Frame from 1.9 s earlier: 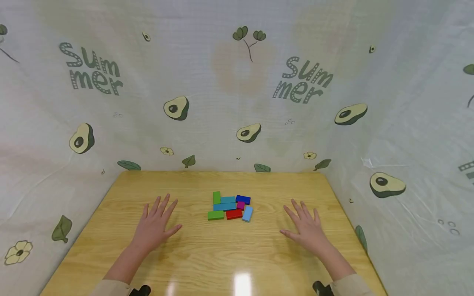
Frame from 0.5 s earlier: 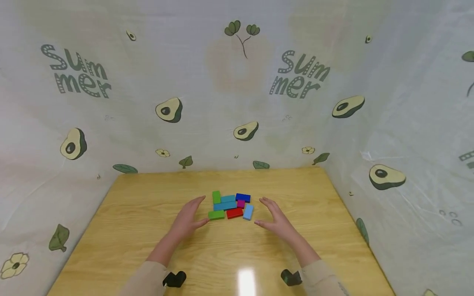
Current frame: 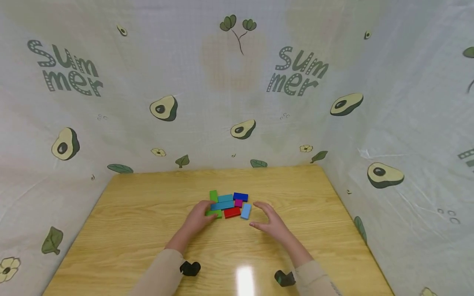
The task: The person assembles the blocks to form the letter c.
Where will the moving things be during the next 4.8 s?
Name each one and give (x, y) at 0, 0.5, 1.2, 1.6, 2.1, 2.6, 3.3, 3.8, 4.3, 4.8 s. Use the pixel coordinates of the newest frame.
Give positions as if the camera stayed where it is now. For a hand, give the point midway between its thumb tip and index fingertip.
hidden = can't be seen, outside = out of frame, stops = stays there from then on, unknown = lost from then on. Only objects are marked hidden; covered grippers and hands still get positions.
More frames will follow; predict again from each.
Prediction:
long teal-blue block: (223, 205) (222, 205) (223, 205) (223, 205) (216, 206) (216, 219) (217, 232) (216, 236) stops
left hand: (216, 211) (217, 211) (219, 210) (219, 210) (212, 211) (212, 225) (213, 242) (214, 244) stops
right hand: (252, 216) (248, 219) (249, 221) (250, 221) (245, 223) (239, 227) (230, 235) stops

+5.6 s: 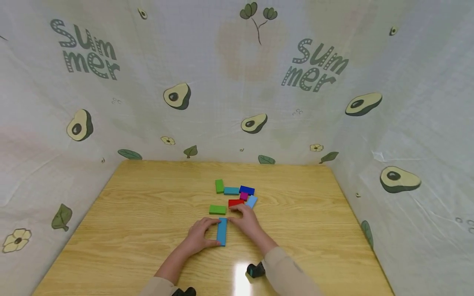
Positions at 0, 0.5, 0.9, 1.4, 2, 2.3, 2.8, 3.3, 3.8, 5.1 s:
long teal-blue block: (222, 231) (222, 231) (222, 231) (222, 231) (223, 225) (225, 223) (228, 220) (229, 214) stops
green block: (218, 210) (218, 210) (218, 210) (223, 205) (233, 203) (238, 206) (241, 216) (239, 224) (238, 231) (237, 234)
left hand: (221, 235) (221, 235) (221, 235) (221, 234) (223, 228) (224, 226) (228, 222) (229, 216) stops
right hand: (228, 216) (224, 212) (224, 212) (228, 208) (238, 206) (244, 211) (247, 221) (245, 231) (244, 239) (240, 241)

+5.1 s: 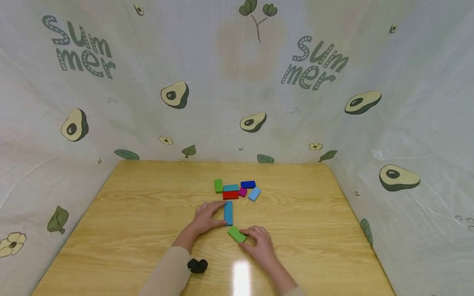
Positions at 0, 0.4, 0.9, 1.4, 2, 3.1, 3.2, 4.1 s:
right hand: (239, 241) (239, 242) (236, 244) (235, 245) (234, 245) (237, 206) (235, 204) (230, 197)

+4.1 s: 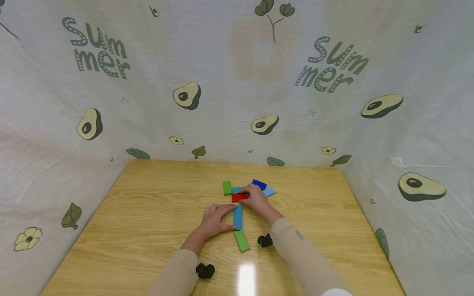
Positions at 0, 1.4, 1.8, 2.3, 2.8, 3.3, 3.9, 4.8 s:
right hand: (240, 199) (244, 197) (240, 197) (242, 198) (245, 198) (244, 199) (246, 196) (271, 193)

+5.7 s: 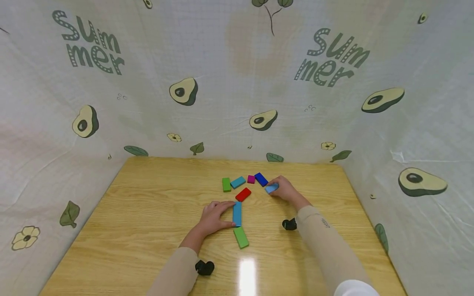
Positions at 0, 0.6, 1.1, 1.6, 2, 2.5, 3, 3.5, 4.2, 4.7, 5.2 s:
light blue block: (272, 188) (267, 189) (261, 196) (261, 195) (261, 196) (260, 192) stops
right hand: (270, 192) (266, 193) (260, 193) (258, 200) (258, 202) (257, 196) (254, 191) stops

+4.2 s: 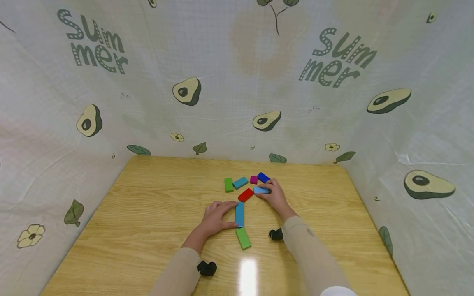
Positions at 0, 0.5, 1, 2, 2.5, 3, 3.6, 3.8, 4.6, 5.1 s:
dark blue block: (264, 178) (264, 178) (264, 178) (265, 178) (265, 177) (265, 177) (271, 179) (273, 183) (271, 202) (263, 224)
right hand: (259, 192) (259, 190) (259, 190) (267, 182) (266, 182) (265, 181) (273, 184) (274, 187) (271, 208) (262, 230)

